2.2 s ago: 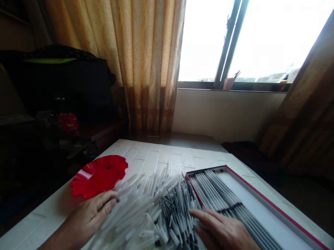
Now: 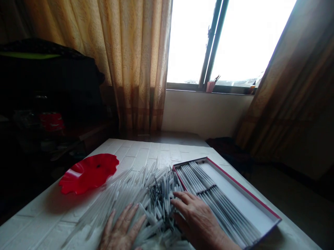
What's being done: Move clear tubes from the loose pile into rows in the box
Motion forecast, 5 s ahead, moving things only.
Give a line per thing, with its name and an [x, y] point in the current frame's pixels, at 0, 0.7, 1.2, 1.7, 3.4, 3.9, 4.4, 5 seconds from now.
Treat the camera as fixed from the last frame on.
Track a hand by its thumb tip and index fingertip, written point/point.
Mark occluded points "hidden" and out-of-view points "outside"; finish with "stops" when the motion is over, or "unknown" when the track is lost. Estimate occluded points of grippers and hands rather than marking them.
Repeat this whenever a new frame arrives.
clear pen tube with refill: hidden hidden hidden [186, 195] [152, 197] [153, 193] stops
left hand: [135, 239]/[144, 218] [137, 226]/[146, 206] [130, 192]/[134, 180] [134, 201]/[137, 188] unknown
right hand: [177, 211]/[169, 205] [201, 195]/[200, 200] [202, 205]/[202, 210] [185, 185]/[188, 194] [169, 192]/[168, 193] [169, 189]/[169, 191] stops

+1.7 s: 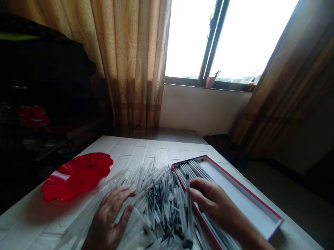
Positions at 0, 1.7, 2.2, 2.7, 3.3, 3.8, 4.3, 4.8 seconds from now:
clear pen tube with refill: [189, 200] [151, 203] [152, 199] [152, 198] [153, 199] [154, 199] [155, 199] [155, 202]
right hand: [187, 189]/[191, 199] [170, 196]/[169, 197] [170, 194]/[169, 195] [171, 194]/[169, 194] [171, 193]/[170, 193] [175, 192]/[173, 191] [177, 197]/[174, 203] [172, 196]/[169, 206]

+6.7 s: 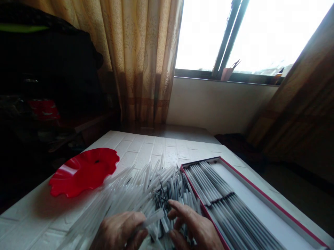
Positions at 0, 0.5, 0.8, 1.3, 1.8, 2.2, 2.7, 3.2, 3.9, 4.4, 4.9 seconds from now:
right hand: [169, 231]/[167, 204] outside unknown

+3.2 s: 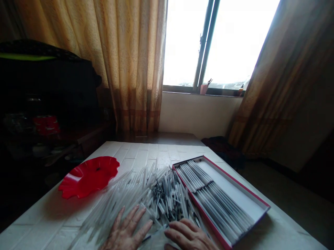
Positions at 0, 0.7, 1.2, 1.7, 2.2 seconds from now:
left hand: [141, 238]/[153, 224] [177, 229]/[171, 199] [173, 209]/[173, 193] [168, 204]/[168, 193] [159, 198]/[158, 188]
right hand: outside/[164, 236] [179, 235]/[178, 230] [182, 221]/[178, 206] [206, 174]/[202, 173] [206, 175]/[209, 175]

